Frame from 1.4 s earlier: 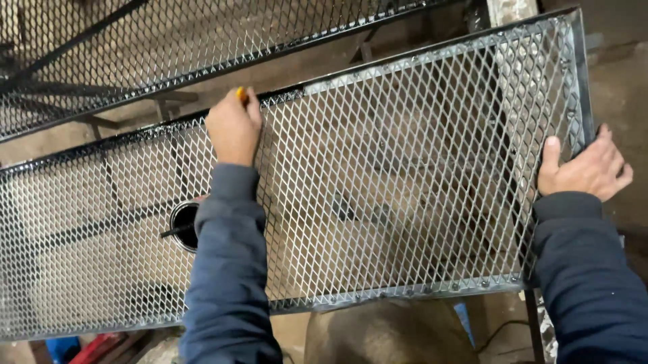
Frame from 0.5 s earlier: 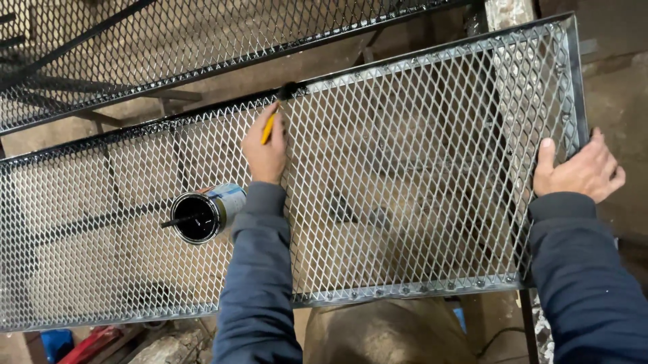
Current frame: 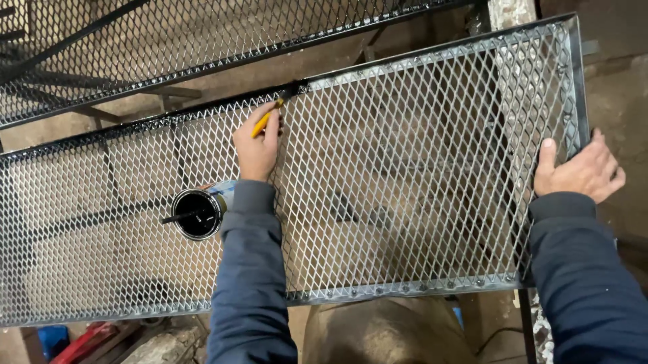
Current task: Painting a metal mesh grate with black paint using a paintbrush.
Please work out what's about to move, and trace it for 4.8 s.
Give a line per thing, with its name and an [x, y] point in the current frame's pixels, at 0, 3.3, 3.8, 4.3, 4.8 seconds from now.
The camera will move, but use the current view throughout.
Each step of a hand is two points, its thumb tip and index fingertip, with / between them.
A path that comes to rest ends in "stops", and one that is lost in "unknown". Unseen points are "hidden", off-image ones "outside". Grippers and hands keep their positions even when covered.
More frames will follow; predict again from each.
yellow-handled paintbrush: [273, 109] [138, 239] [276, 135] [305, 87] [313, 80]
left hand: [270, 111]/[268, 101] [107, 259]/[118, 247] [276, 140]/[270, 131] [310, 79]/[305, 78] [320, 73]/[314, 72]
right hand: [552, 156]/[600, 141] [579, 142]/[604, 142] [570, 149]/[616, 136] [563, 152]/[608, 138] [562, 149]/[607, 138]

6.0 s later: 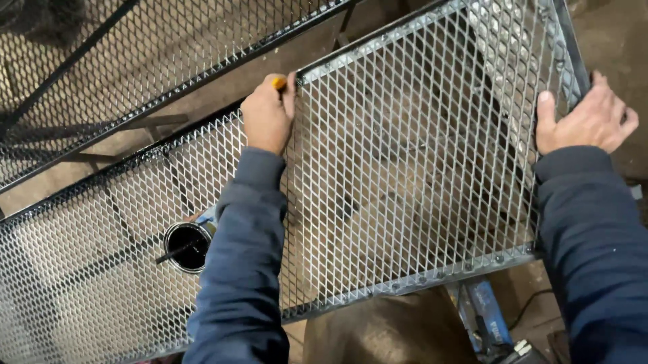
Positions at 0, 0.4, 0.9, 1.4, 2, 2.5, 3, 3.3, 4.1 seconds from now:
yellow-handled paintbrush: [279, 84] [272, 86] [262, 87] [291, 91] [294, 109] [273, 121] [279, 107] [296, 105] [303, 111]
left hand: [289, 77]/[282, 81] [281, 76]/[275, 82] [268, 81]/[262, 88] [296, 84]/[291, 82] [297, 115]/[291, 101] [277, 124]/[270, 112] [279, 109]/[277, 101] [301, 107]/[296, 99] [308, 106]/[303, 95]

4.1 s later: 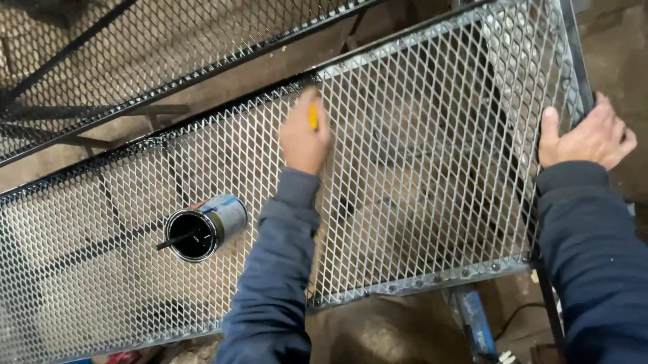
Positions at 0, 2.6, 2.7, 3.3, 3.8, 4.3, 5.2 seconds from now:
yellow-handled paintbrush: [313, 108] [169, 233] [172, 231] [159, 239] [155, 270] [311, 83] [310, 68]
left hand: [318, 103]/[313, 92] [172, 239]/[162, 226] [173, 237]/[164, 224] [164, 244]/[154, 233] [131, 285]/[144, 270] [316, 83]/[312, 76] [315, 63]/[311, 60]

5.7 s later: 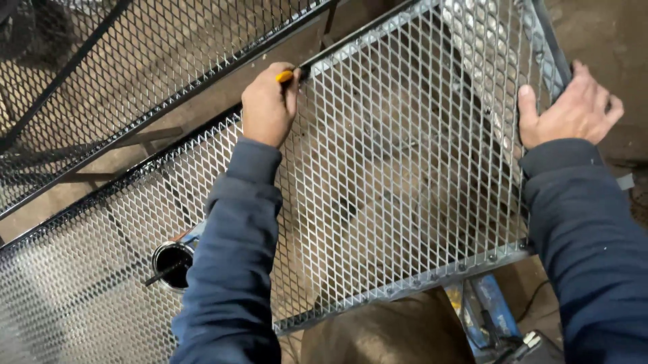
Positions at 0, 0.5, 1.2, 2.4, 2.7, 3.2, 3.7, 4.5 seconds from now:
yellow-handled paintbrush: [291, 76] [286, 82] [286, 95] [275, 99] [270, 106] [287, 96] [305, 100] [279, 106]
left hand: [297, 72]/[291, 67] [297, 74]/[291, 73] [293, 99]/[287, 87] [275, 98]/[271, 95] [274, 96]/[267, 99] [293, 87]/[286, 88] [309, 105]/[306, 90] [283, 117]/[285, 95]

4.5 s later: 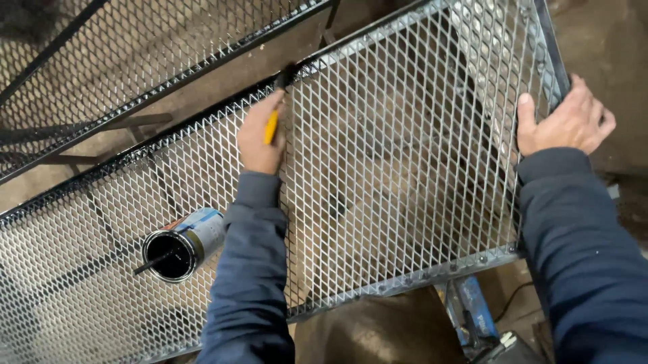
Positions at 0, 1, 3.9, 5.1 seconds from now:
yellow-handled paintbrush: [276, 108] [274, 99] [118, 285] [314, 87]
left hand: [280, 119]/[283, 98] [285, 92]/[281, 86] [112, 288]/[108, 282] [315, 85]/[312, 81]

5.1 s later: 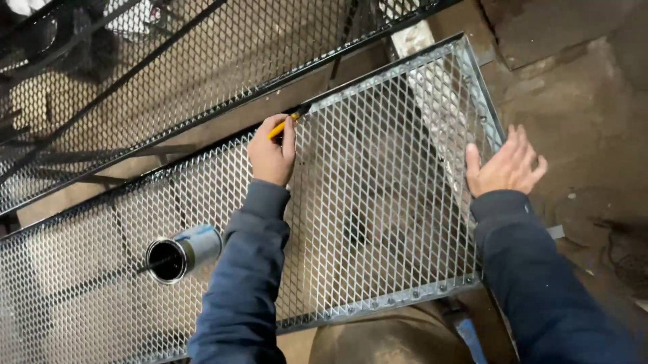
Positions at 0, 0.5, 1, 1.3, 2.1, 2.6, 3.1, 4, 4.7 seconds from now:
yellow-handled paintbrush: [289, 121] [297, 115] [310, 108] [309, 106] [306, 111] [303, 121] [293, 119] [281, 127] [305, 75]
left hand: [289, 120]/[287, 116] [301, 113]/[296, 109] [315, 106]/[311, 103] [318, 103]/[314, 99] [309, 115]/[307, 108] [308, 120]/[303, 112] [293, 123]/[290, 117] [276, 129]/[275, 124] [313, 83]/[295, 78]

